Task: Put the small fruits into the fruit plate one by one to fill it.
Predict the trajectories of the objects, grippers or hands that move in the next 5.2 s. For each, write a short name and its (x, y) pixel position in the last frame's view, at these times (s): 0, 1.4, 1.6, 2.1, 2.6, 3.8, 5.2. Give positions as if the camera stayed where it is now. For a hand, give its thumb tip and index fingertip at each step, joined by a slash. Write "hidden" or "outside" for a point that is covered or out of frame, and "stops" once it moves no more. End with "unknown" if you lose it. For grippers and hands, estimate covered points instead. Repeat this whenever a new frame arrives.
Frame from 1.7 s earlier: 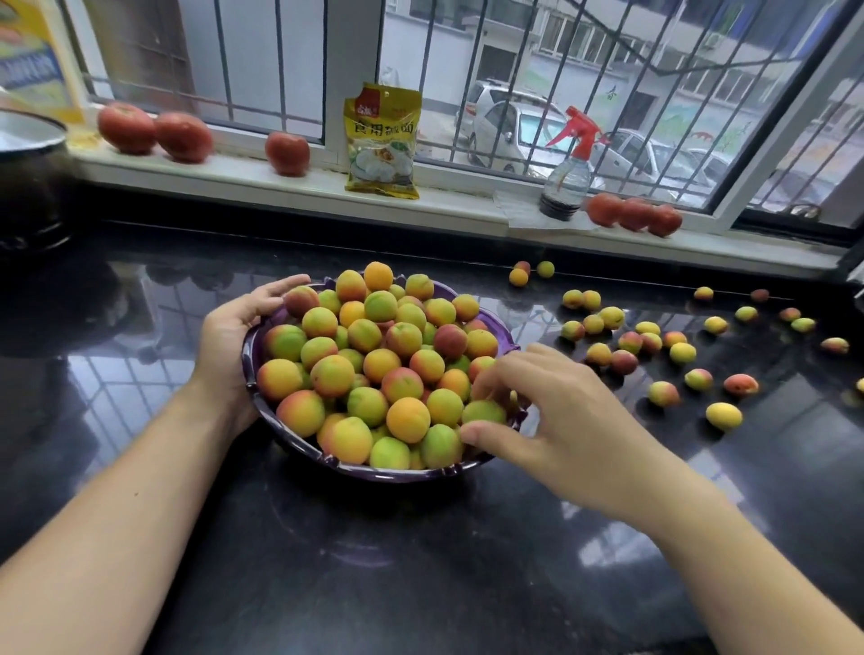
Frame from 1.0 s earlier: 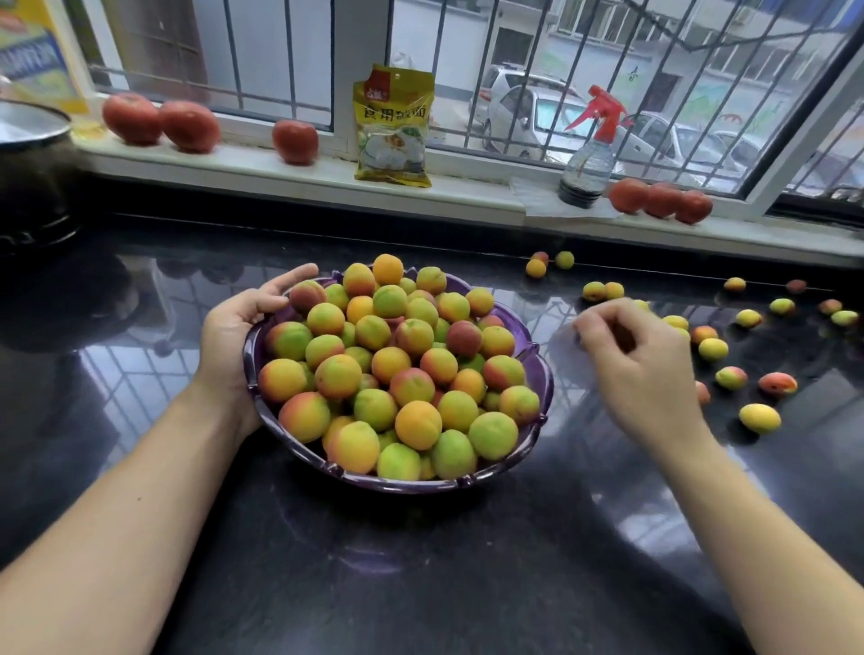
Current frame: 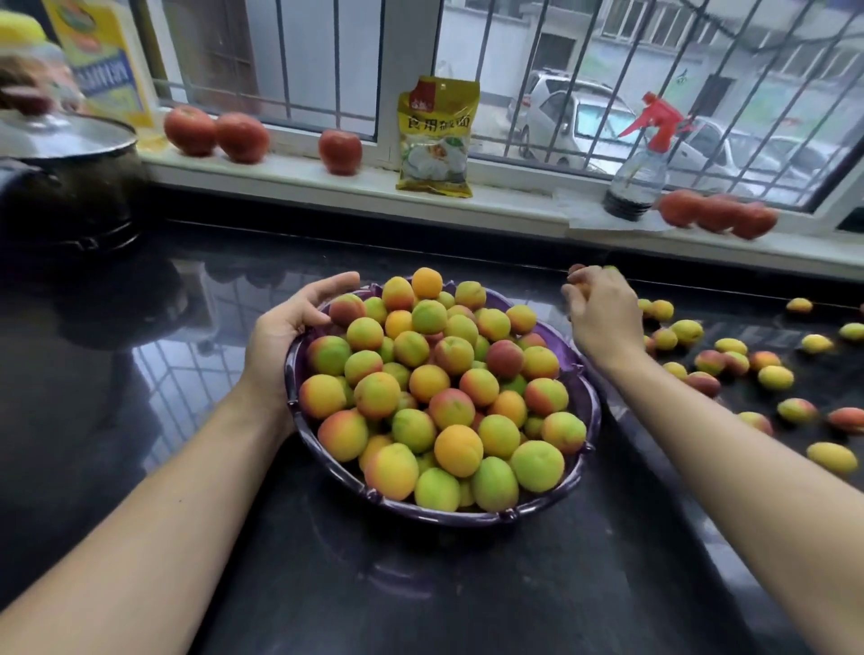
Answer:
orange apricot: (578, 281) (558, 392) stops
dark red apricot: (701, 385) (701, 385) (721, 365) (719, 364) (688, 343) (420, 461) (420, 461)
red-orange apricot: (674, 373) (674, 373) (674, 373) (674, 373) hidden hidden (545, 364)
right hand: (571, 283)/(572, 279) (682, 399)/(698, 373) (683, 387)/(704, 367) (699, 398)/(720, 370) (671, 349)/(695, 331) (506, 372)/(503, 345) (542, 374)/(523, 325)

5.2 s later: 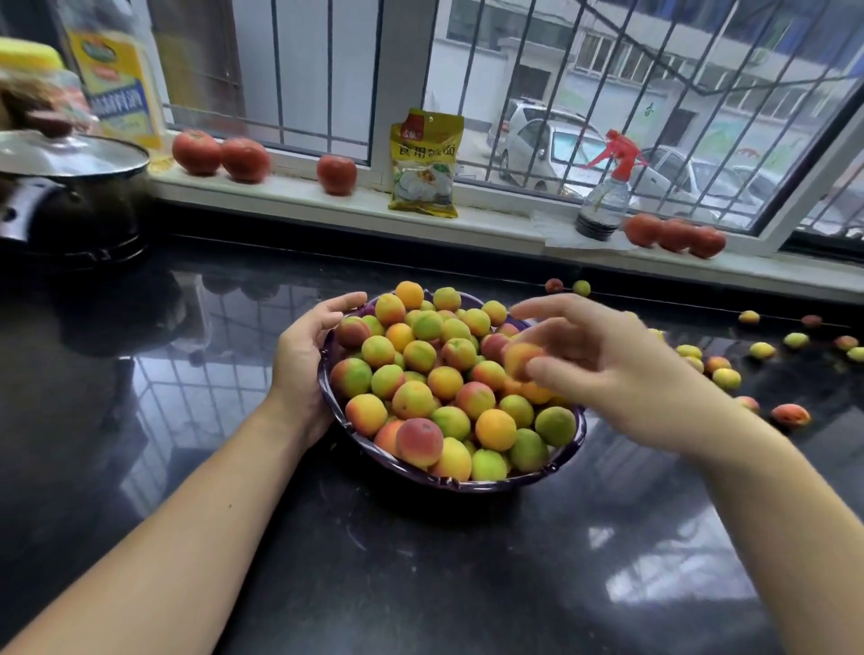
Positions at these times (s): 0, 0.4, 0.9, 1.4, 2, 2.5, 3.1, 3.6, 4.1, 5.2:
red-orange apricot: (524, 359) (446, 385) stops
red-green apricot: (610, 351) (610, 351) hidden hidden (566, 288) (368, 376) stops
red-yellow apricot: (632, 345) (632, 345) hidden hidden hidden hidden hidden hidden (602, 336) (482, 456)
right hand: (522, 366)/(506, 325) (441, 385)/(422, 373) (583, 298)/(564, 282) (599, 366)/(590, 345) (554, 304)/(562, 272) (364, 376)/(357, 352) (591, 324)/(580, 311) (610, 355)/(621, 343) (596, 336)/(600, 325) (490, 471)/(496, 429)

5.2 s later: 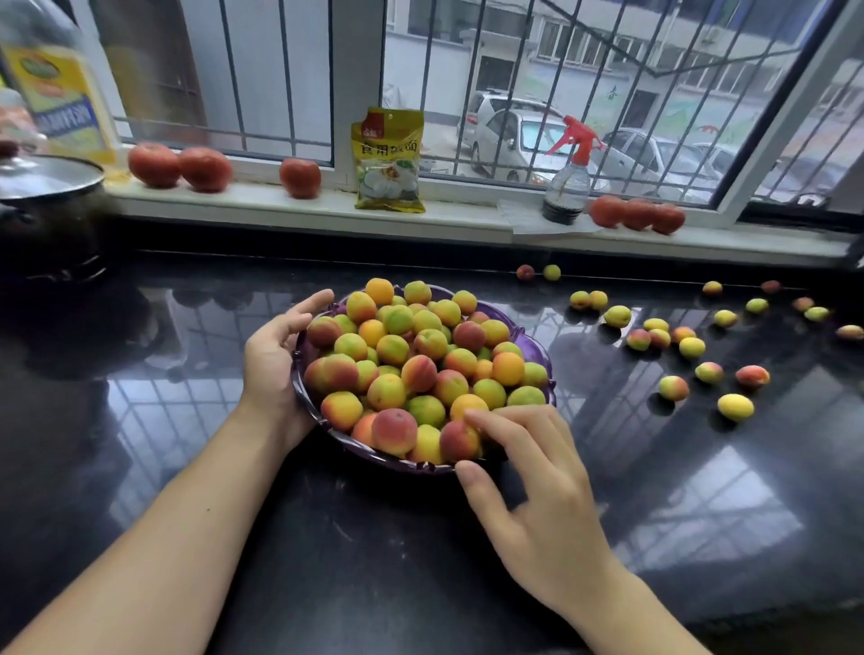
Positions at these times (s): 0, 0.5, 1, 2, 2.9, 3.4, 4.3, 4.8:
purple fruit plate: (424, 386) (424, 386) (423, 385) (469, 387) (475, 383) stops
red-yellow apricot: (459, 440) (493, 379) (442, 417) (566, 364) stops
red-yellow apricot: (525, 271) (525, 271) (525, 271) hidden (493, 348) (490, 376) stops
left hand: (308, 317)/(335, 299) (309, 309)/(339, 299) (306, 322)/(326, 300) (308, 360)/(319, 344) (335, 370)/(343, 342) (339, 371)/(357, 350) (323, 370)/(357, 351) (334, 361)/(358, 348)
right hand: (463, 452)/(467, 412) (481, 396)/(473, 341) (434, 431)/(433, 388) (527, 283)/(527, 265) (484, 360)/(485, 334) (499, 355)/(496, 343) (556, 289)/(549, 285) (522, 286)/(513, 276)

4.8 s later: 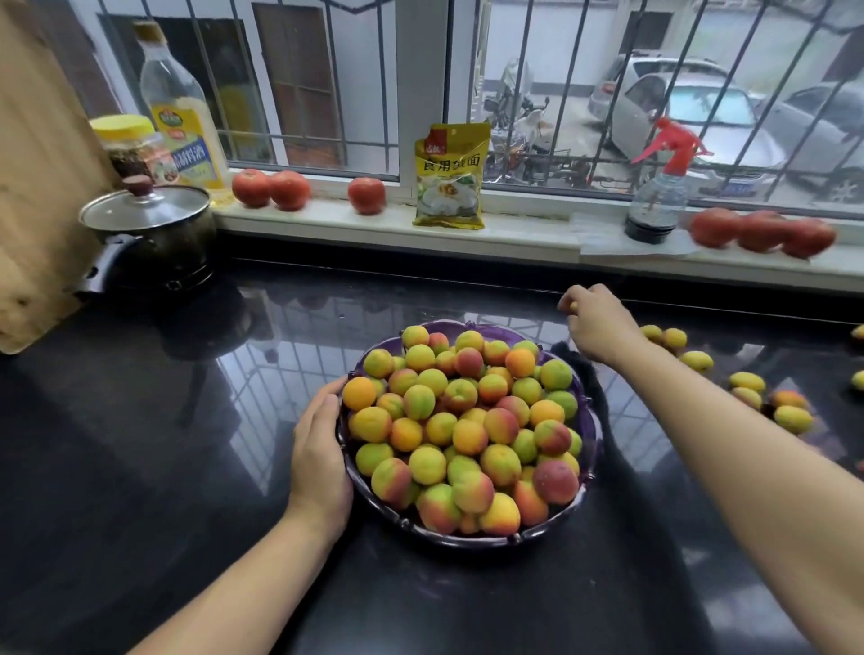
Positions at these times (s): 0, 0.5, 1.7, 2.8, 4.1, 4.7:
yellow-green apricot: (589, 318) (521, 368) (490, 390) stops
yellow-green apricot: (651, 335) (651, 335) (651, 335) hidden (496, 354) (494, 356)
right hand: (572, 318)/(564, 305) (518, 363)/(499, 350) (620, 398)/(615, 371) (627, 349)/(618, 329) (494, 357)/(489, 329) (625, 348)/(614, 333)

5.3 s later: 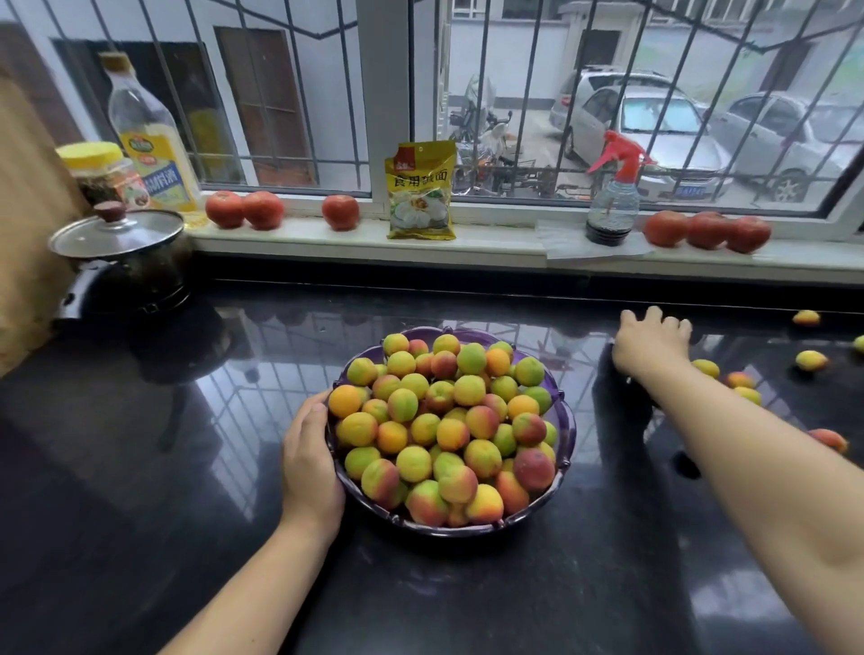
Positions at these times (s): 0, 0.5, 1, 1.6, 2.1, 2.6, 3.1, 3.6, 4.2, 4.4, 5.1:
yellow-orange apricot: (599, 329) (569, 325) (569, 385) (555, 411) stops
yellow-green apricot: (655, 357) (655, 357) (655, 357) (655, 357) (655, 357) (635, 345) (614, 332) (430, 410) (407, 426) stops
green and pink apricot: (719, 481) (719, 481) (719, 481) (719, 481) (719, 481) (719, 481) (719, 481) (719, 481) (719, 481) (719, 481) (682, 486)
right hand: (628, 343)/(634, 328) (555, 329)/(559, 311) (566, 396)/(562, 359) (555, 393)/(548, 403) (631, 392)/(622, 374) (643, 370)/(651, 359) (609, 327)/(616, 316) (414, 428)/(412, 387) (502, 410)/(500, 383) (643, 506)/(645, 467) (651, 462)/(673, 451)

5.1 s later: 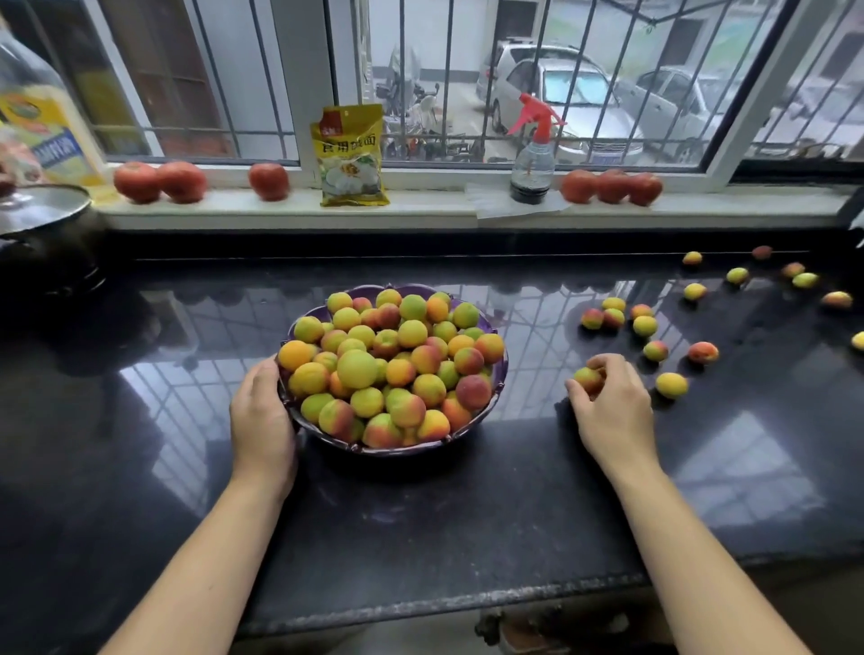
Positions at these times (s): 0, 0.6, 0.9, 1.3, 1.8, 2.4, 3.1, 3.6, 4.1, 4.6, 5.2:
green and pink apricot: (589, 381) (382, 333) (383, 346) stops
red-green apricot: (591, 319) (591, 319) (591, 319) (591, 319) (581, 314) (570, 310) (382, 256) (372, 314) (364, 311) stops
red-yellow apricot: (613, 319) (613, 319) (613, 319) (613, 319) (613, 319) (613, 319) (613, 319) (613, 319) (613, 319) (613, 319) (586, 319)
right hand: (573, 382)/(589, 370) (375, 349)/(369, 317) (379, 353)/(373, 332) (552, 332)/(542, 321) (577, 327)/(579, 307) (567, 313)/(572, 314) (378, 270)/(359, 240) (376, 318)/(348, 301) (527, 325)/(507, 315) (596, 336)/(602, 308) (586, 329)/(590, 323)

